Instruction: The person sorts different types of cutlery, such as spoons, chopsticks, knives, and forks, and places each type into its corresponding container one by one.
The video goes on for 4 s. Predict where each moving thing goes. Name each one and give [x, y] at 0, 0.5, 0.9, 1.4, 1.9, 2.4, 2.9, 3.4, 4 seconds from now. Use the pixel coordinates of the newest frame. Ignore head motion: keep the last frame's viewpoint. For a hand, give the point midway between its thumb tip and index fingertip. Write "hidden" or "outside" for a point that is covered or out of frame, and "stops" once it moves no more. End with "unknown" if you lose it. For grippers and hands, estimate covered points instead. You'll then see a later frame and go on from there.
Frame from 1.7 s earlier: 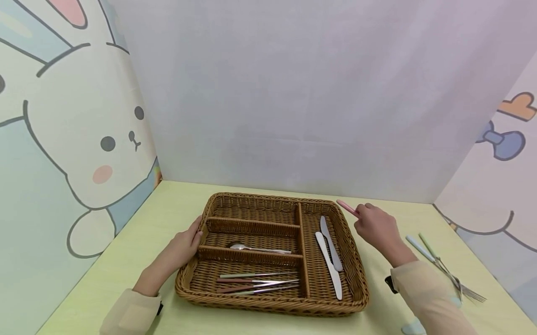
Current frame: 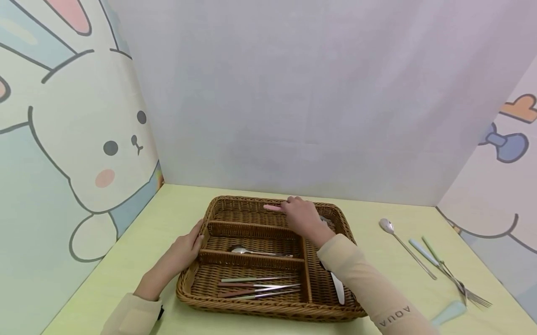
pink-handled fork: [283, 209] [271, 214] [265, 218] [264, 223] [284, 222] hidden hidden hidden [285, 222]
right hand: [286, 214] [272, 219] [267, 222] [265, 227] [266, 232] [265, 231] [268, 233] [268, 233] [264, 230]

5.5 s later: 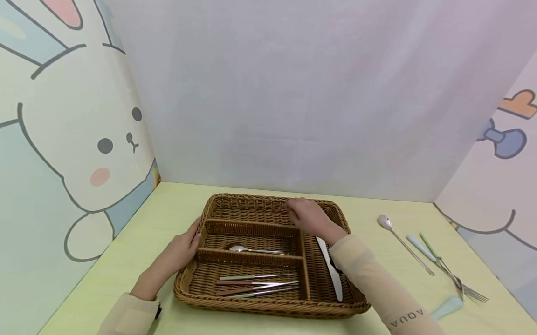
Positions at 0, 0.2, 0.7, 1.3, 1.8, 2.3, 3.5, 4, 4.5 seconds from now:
right hand: [287, 213] [298, 209] [331, 206] [365, 218] [387, 230] [396, 239] [409, 246] [410, 252] [411, 252]

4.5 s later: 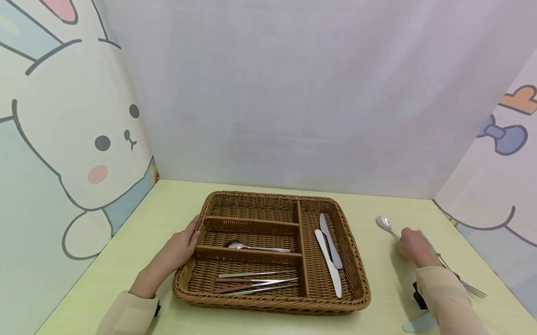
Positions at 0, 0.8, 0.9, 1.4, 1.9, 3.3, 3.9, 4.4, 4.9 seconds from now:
long silver spoon: [398, 238] [391, 230] [388, 227] [372, 217] [342, 212] [267, 237] [259, 247] [257, 244] [258, 242]
right hand: [410, 249] [401, 241] [399, 239] [382, 227] [354, 221] [274, 238] [269, 254] [267, 256] [270, 247]

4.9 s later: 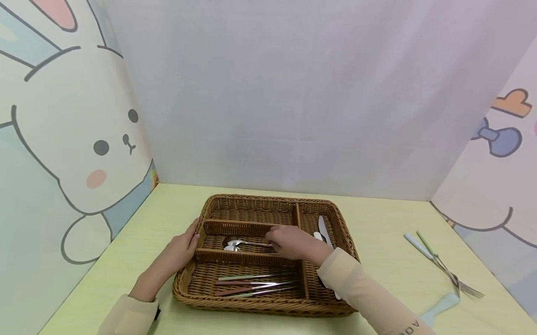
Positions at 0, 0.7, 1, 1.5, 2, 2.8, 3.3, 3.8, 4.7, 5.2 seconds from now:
blue-handled fork: [441, 266] [441, 266] [441, 266] [441, 266] [433, 257] [426, 250] [425, 252] [423, 255] [407, 238] [389, 229]
right hand: [270, 249] [301, 228] [324, 222] [367, 227] [404, 239] [428, 250] unknown

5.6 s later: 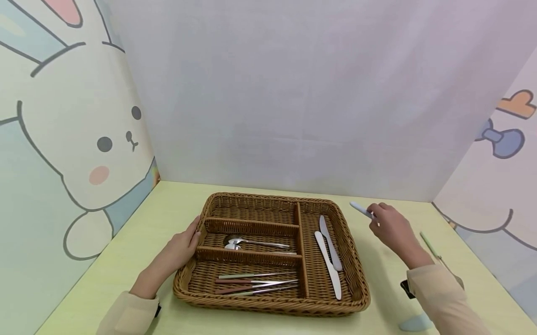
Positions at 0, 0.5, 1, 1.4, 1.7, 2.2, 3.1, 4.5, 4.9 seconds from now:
blue-handled fork: [373, 218] [347, 207] [319, 202] [298, 203] [283, 206] [267, 213] [264, 219] [282, 222] [282, 222]
right hand: [375, 220] [348, 211] [318, 204] [295, 207] [282, 208] [263, 218] [263, 230] [283, 213] [311, 204]

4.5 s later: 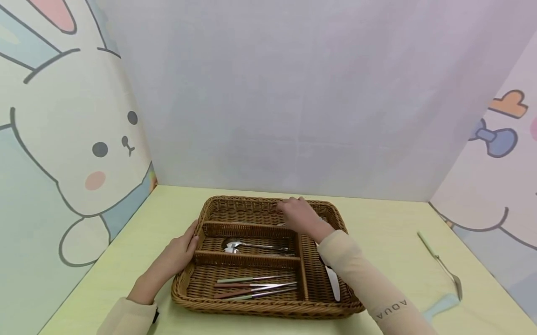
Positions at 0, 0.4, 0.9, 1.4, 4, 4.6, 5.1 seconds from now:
green-handled utensil: [438, 258] [438, 258] [438, 258] hidden hidden [405, 236] [382, 224]
right hand: [281, 215] [309, 206] [355, 208] [400, 227] unknown

